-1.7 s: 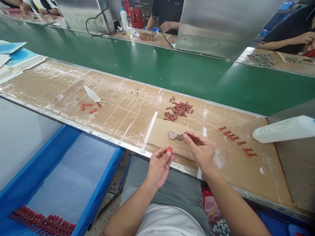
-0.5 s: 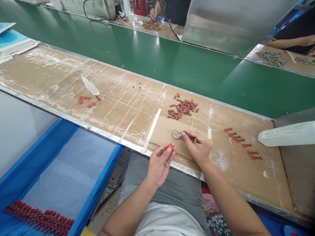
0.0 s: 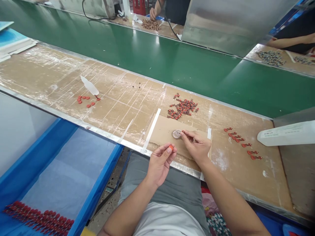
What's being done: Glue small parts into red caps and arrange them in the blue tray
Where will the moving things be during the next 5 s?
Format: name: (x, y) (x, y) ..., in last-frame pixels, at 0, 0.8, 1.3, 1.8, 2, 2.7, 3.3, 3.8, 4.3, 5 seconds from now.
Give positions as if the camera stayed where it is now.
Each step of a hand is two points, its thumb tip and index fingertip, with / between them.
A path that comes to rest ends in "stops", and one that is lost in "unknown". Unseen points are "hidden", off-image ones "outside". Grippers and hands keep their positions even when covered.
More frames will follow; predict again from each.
small red and black figurine: (182, 132) (190, 155) (189, 157) (188, 158) (187, 159) (187, 159) (187, 159) (187, 159) (188, 159) (191, 164)
round red cap: (171, 147) (179, 154) (180, 157) (180, 156) (180, 157) (180, 158) (180, 159) (180, 158) (181, 160) (183, 164)
left hand: (171, 149)/(170, 145) (179, 157)/(175, 151) (180, 160)/(176, 153) (181, 161)/(176, 153) (181, 161)/(176, 153) (182, 163)/(176, 155) (183, 164)/(177, 156) (182, 165)/(176, 157) (184, 167)/(177, 158) (186, 171)/(178, 163)
right hand: (182, 135)/(182, 132) (187, 160)/(193, 154) (186, 163)/(192, 157) (185, 162)/(191, 158) (185, 163)/(191, 159) (185, 163)/(191, 159) (185, 163)/(190, 159) (184, 164)/(190, 159) (185, 164)/(190, 160) (186, 167)/(193, 164)

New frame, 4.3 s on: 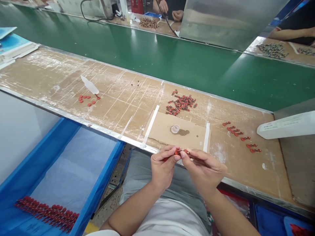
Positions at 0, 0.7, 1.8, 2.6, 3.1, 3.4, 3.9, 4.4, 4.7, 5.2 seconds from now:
small red and black figurine: (185, 151) (187, 155) (187, 153) (192, 153) (192, 150) (191, 147) (193, 149) (198, 159) (200, 161) (209, 171)
round red cap: (177, 151) (180, 155) (180, 152) (184, 153) (185, 153) (184, 152) (187, 156) (193, 167) (194, 169) (202, 179)
left hand: (180, 158)/(174, 150) (182, 162)/(174, 155) (181, 158)/(176, 151) (182, 158)/(178, 151) (183, 157)/(177, 149) (182, 155)/(177, 148) (185, 158)/(180, 151) (190, 168)/(184, 161) (191, 170)/(185, 163) (192, 179)/(190, 172)
right hand: (182, 156)/(187, 151) (183, 158)/(189, 155) (184, 158)/(189, 154) (189, 156)/(195, 151) (189, 153)/(193, 146) (187, 150)/(190, 143) (188, 153)/(189, 145) (192, 161)/(193, 153) (192, 163)/(192, 155) (198, 174)/(199, 166)

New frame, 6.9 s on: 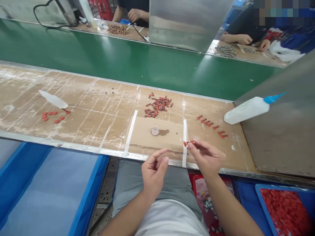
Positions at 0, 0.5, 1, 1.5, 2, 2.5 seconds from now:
small red and black figurine: (191, 142) (236, 143) (237, 141) (231, 141) stops
round red cap: (185, 144) (229, 143) (230, 140) (227, 141) stops
round red cap: hidden hidden hidden (177, 165) (168, 172) (166, 173)
left hand: (166, 158)/(165, 150) (164, 155)/(164, 155) (164, 154)/(166, 151) (171, 149)/(183, 147) (168, 154)/(177, 149) (165, 157)/(175, 149)
right hand: (189, 146)/(192, 140) (233, 143)/(235, 143) (234, 142)/(239, 140) (179, 175)/(182, 163) (177, 169)/(176, 159) (179, 163)/(178, 153)

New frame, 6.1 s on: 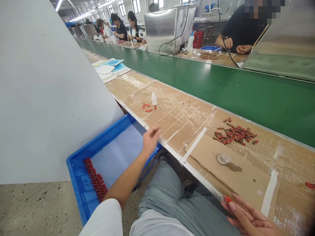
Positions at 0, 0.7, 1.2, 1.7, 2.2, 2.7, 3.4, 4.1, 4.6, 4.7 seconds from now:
round red cap: (228, 200) (212, 195) (205, 189) (193, 178) (197, 178) (197, 178) (199, 177) (208, 150) stops
small red and black figurine: hidden hidden hidden (250, 144) (258, 165) (254, 166) (251, 163) (245, 158) (235, 158) (234, 158)
left hand: (160, 130)/(161, 127) (214, 202)/(212, 190) (205, 194)/(202, 184) (193, 180)/(192, 174) (197, 180)/(196, 174) (197, 179)/(195, 174) (198, 180)/(198, 173) (209, 152)/(207, 147) stops
right hand: (231, 207)/(230, 196) (219, 203)/(219, 198) (255, 155)/(261, 153) (243, 144)/(245, 145) (258, 166)/(253, 165) (251, 165)/(244, 163) (248, 164)/(242, 160) (247, 162)/(249, 155) (236, 161)/(234, 156) (235, 161)/(233, 156)

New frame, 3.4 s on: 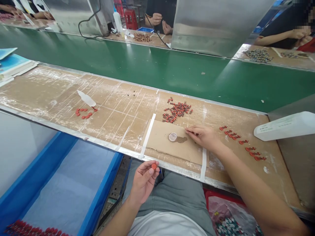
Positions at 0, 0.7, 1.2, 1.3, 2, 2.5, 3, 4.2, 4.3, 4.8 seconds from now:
round red cap: (154, 167) (155, 136) (155, 137) (155, 137) (154, 137) (156, 139) (171, 159) (171, 161) stops
small red and black figurine: (190, 131) (183, 129) (178, 133) (177, 133) (175, 134) (182, 132) (182, 159) (178, 161) stops
left hand: (153, 170)/(153, 163) (156, 138)/(154, 134) (154, 139)/(154, 134) (154, 139)/(154, 134) (153, 139)/(154, 134) (157, 143)/(156, 137) (171, 163)/(171, 155) (172, 164)/(170, 156) (172, 164)/(170, 156) (172, 166)/(169, 158)
right hand: (188, 132)/(184, 131) (185, 132)/(185, 126) (178, 135)/(177, 131) (178, 135)/(176, 131) (177, 136)/(175, 131) (183, 134)/(185, 130) (182, 164)/(186, 159) (179, 165)/(182, 162) (179, 165)/(182, 162) (177, 167)/(179, 162)

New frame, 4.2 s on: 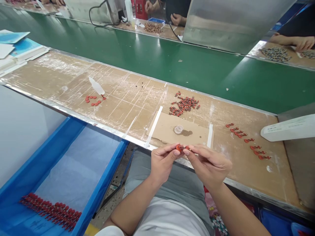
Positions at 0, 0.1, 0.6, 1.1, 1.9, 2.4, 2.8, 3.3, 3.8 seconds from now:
round red cap: (179, 148) (179, 148) (177, 149) (182, 150) (185, 150) (189, 151) (189, 149) (189, 147) (192, 150)
small red and black figurine: (186, 148) (186, 148) (184, 149) (189, 150) (192, 151) (197, 152) (197, 150) (197, 146) (199, 151)
left hand: (179, 151)/(178, 144) (179, 151)/(178, 144) (179, 153)/(177, 146) (182, 154)/(182, 145) (186, 156)/(183, 151) (189, 157)/(188, 152) (189, 154)/(189, 151) (189, 154)/(188, 149) (191, 156)/(194, 153)
right hand: (186, 153)/(190, 148) (186, 153)/(190, 148) (184, 154)/(187, 148) (188, 156)/(193, 150) (189, 153)/(194, 150) (192, 153)/(197, 150) (192, 151)/(198, 149) (193, 151)/(199, 145) (195, 152)/(200, 149)

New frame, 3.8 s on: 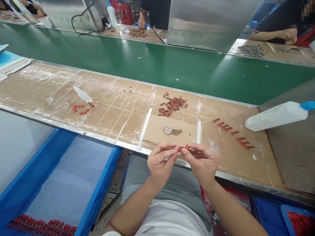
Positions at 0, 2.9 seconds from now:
round red cap: (178, 149) (222, 128)
small red and black figurine: (185, 148) (229, 130)
left hand: (178, 154)/(179, 151) (134, 167)/(138, 168)
right hand: (182, 150)/(186, 146) (221, 132)/(232, 125)

